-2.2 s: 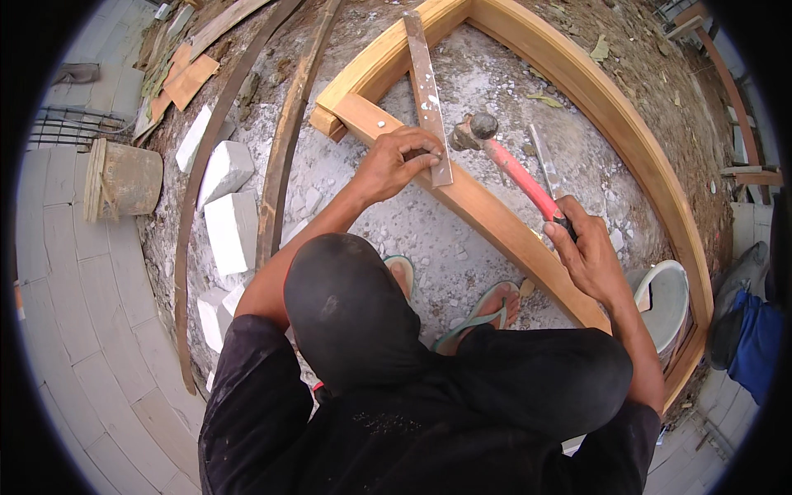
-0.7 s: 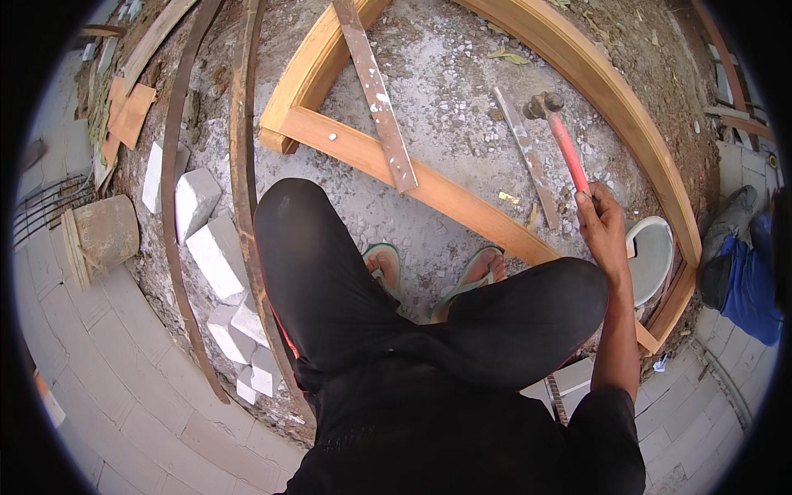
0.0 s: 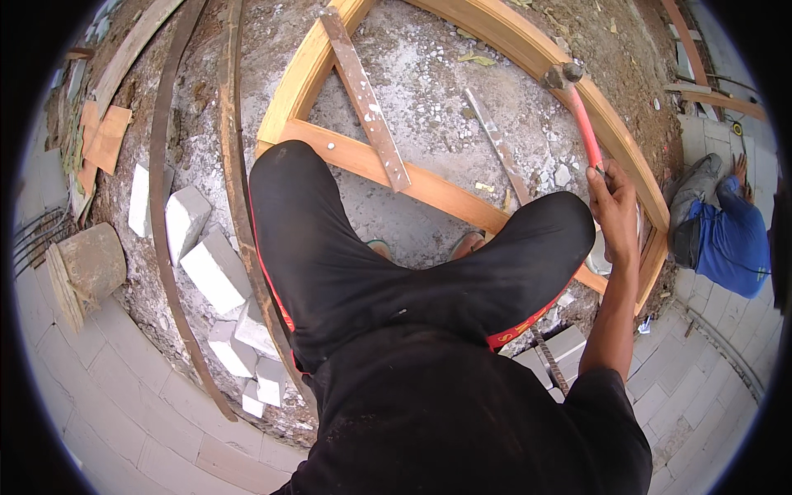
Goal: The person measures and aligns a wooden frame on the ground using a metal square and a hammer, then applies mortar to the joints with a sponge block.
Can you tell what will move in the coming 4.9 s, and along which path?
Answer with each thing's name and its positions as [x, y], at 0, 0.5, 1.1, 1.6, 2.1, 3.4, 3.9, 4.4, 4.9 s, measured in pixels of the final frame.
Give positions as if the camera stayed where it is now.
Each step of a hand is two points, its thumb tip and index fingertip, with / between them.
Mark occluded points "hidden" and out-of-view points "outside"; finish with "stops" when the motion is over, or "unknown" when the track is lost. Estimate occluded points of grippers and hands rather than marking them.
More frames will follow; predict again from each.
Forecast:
red-handled hammer: [584, 126] [546, 124] [543, 124] [540, 131] [532, 111] [527, 110] [528, 118] [469, 138] [456, 156]
left hand: [298, 347]/[304, 356] [306, 352]/[311, 358] [311, 354]/[315, 358] [321, 356]/[324, 359] [278, 387]/[273, 385] [373, 81]/[338, 85] stops
right hand: [588, 167]/[588, 172] [565, 168]/[572, 168] [564, 171]/[574, 167] [565, 175]/[578, 166] [554, 152]/[563, 151] [511, 182]/[517, 171] [507, 184]/[509, 172] [503, 176]/[508, 168] [493, 183]/[502, 174]

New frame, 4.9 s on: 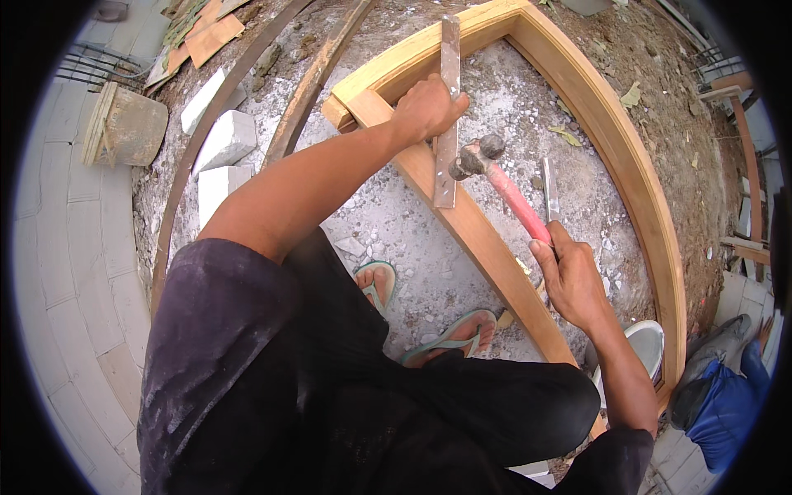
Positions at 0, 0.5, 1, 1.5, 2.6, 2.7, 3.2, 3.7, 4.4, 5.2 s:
red-handled hammer: [512, 196] [595, 149] [642, 180] [492, 203] [490, 208] [525, 185] [550, 187] [480, 216] [558, 229] [466, 209]
left hand: [463, 99]/[431, 92] [457, 97]/[424, 91] [461, 97]/[428, 91] [461, 99]/[429, 92] [460, 100]/[428, 92] [457, 98]/[427, 90] [464, 102]/[431, 95] [458, 99]/[427, 93] [454, 82]/[445, 99] [457, 83]/[444, 98]
right hand: [541, 238]/[553, 237] [554, 229]/[559, 233] [587, 231]/[574, 231] [534, 233]/[544, 235] [521, 244]/[533, 235] [530, 240]/[540, 230] [537, 234]/[545, 235] [507, 255]/[521, 248] [566, 267]/[567, 268] [501, 254]/[517, 248]

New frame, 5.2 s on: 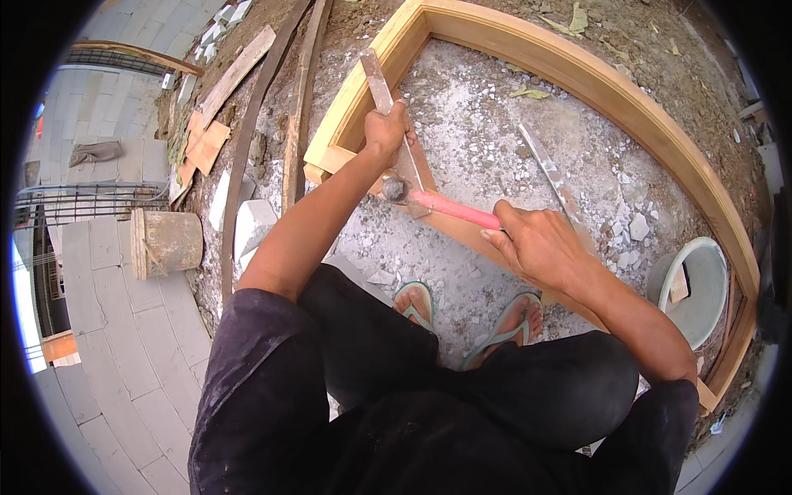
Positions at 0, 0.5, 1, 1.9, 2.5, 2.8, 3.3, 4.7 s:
red-handled hammer: [452, 208] [550, 182] [591, 195] [581, 207] stops
left hand: [404, 102]/[402, 119] [403, 100]/[402, 118] [399, 107]/[397, 118] [360, 91]/[369, 113] [362, 89]/[369, 112] [363, 89]/[369, 110] [364, 90]/[365, 117] [361, 85]/[343, 100]
right hand: [490, 236]/[507, 224] [560, 218]/[575, 221] [595, 214]/[607, 218] [656, 300]/[654, 293] [658, 288]/[656, 283] [659, 281]/[657, 280] [665, 285]/[666, 284] [665, 274]/[663, 274]

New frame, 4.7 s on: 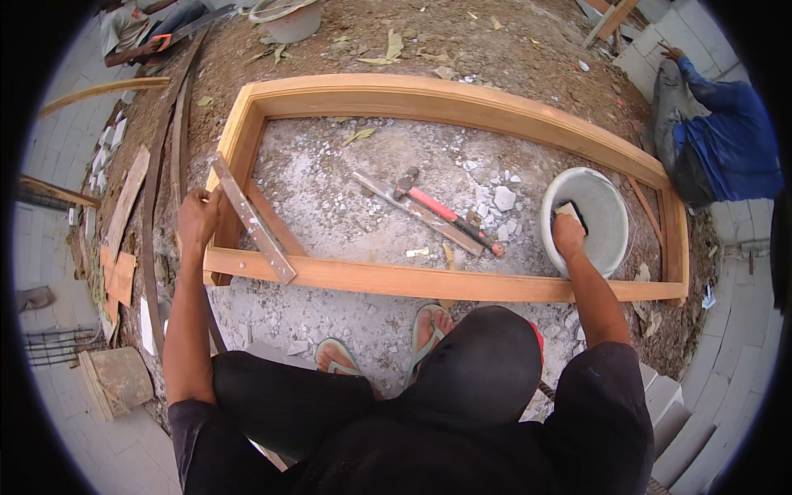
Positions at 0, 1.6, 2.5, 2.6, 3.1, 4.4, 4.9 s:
red-handled hammer: [439, 208] [431, 206] [444, 206] [443, 205] [441, 200] [218, 143] [196, 134]
left hand: [219, 187]/[210, 205] [206, 168]/[205, 165] [219, 160]/[217, 162] [219, 161]/[217, 163] [219, 163]/[217, 164] [226, 164]/[223, 163] [268, 203]/[258, 218]
right hand: [557, 223]/[556, 224] [447, 231]/[447, 211] [465, 238]/[467, 226] [465, 240]/[467, 226] [462, 218]/[474, 217] [241, 163]/[253, 153] [221, 151]/[232, 142]

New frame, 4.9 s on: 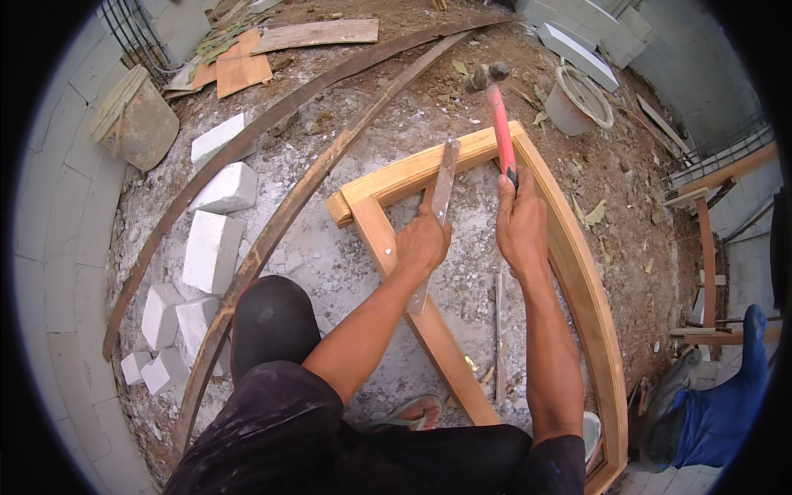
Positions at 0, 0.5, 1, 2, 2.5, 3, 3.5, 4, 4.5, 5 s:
red-handled hammer: [502, 134] [522, 109] [497, 155] [495, 154] [535, 115] [565, 120] [518, 161] [479, 169] [503, 151] [454, 178]
right hand: [505, 179]/[510, 179] [508, 164]/[514, 162] [495, 196]/[504, 196] [495, 188]/[503, 195] [513, 170]/[514, 178] [516, 169]/[517, 176] [513, 194]/[515, 194] [488, 201]/[494, 205] [491, 188]/[494, 197] [464, 216]/[464, 233]

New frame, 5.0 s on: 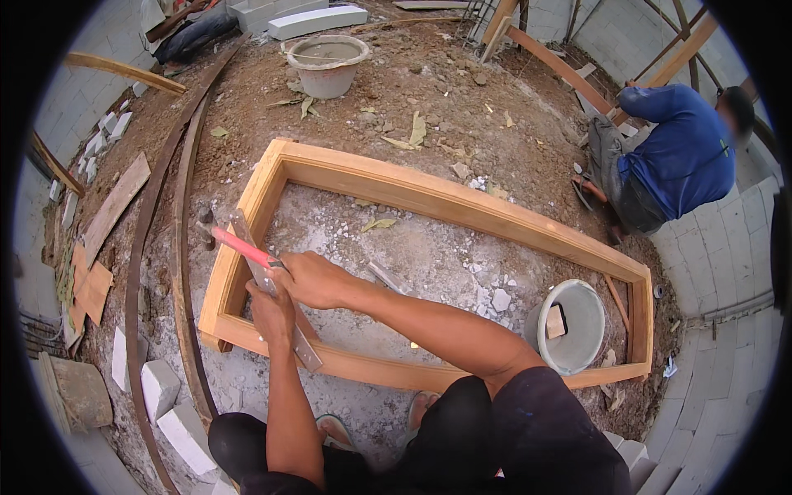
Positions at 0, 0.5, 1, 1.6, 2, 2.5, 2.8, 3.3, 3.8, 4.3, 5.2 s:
red-handled hammer: [244, 247] [489, 320] outside outside outside outside outside [634, 411] [571, 449] [604, 458] [639, 400]
pale grey plastic bucket: [569, 327] [569, 327] [569, 327] [569, 327] [569, 327] [569, 327] [569, 327] [569, 327] [569, 327] [582, 336] [605, 322]
left hand: [278, 273]/[263, 281] [267, 281]/[272, 297] outside/[295, 481] outside outside/[319, 454] [719, 314]/[684, 225] [589, 315]/[577, 266] [569, 259]/[558, 248] [577, 301]/[578, 284] [588, 311]/[581, 306] [600, 299]/[581, 294]
right hand: [274, 268]/[294, 272] [502, 377]/[508, 380] outside outside outside outside outside [653, 405]/[642, 426] [598, 461]/[574, 493] [627, 467]/[616, 490] [638, 395]/[636, 399]

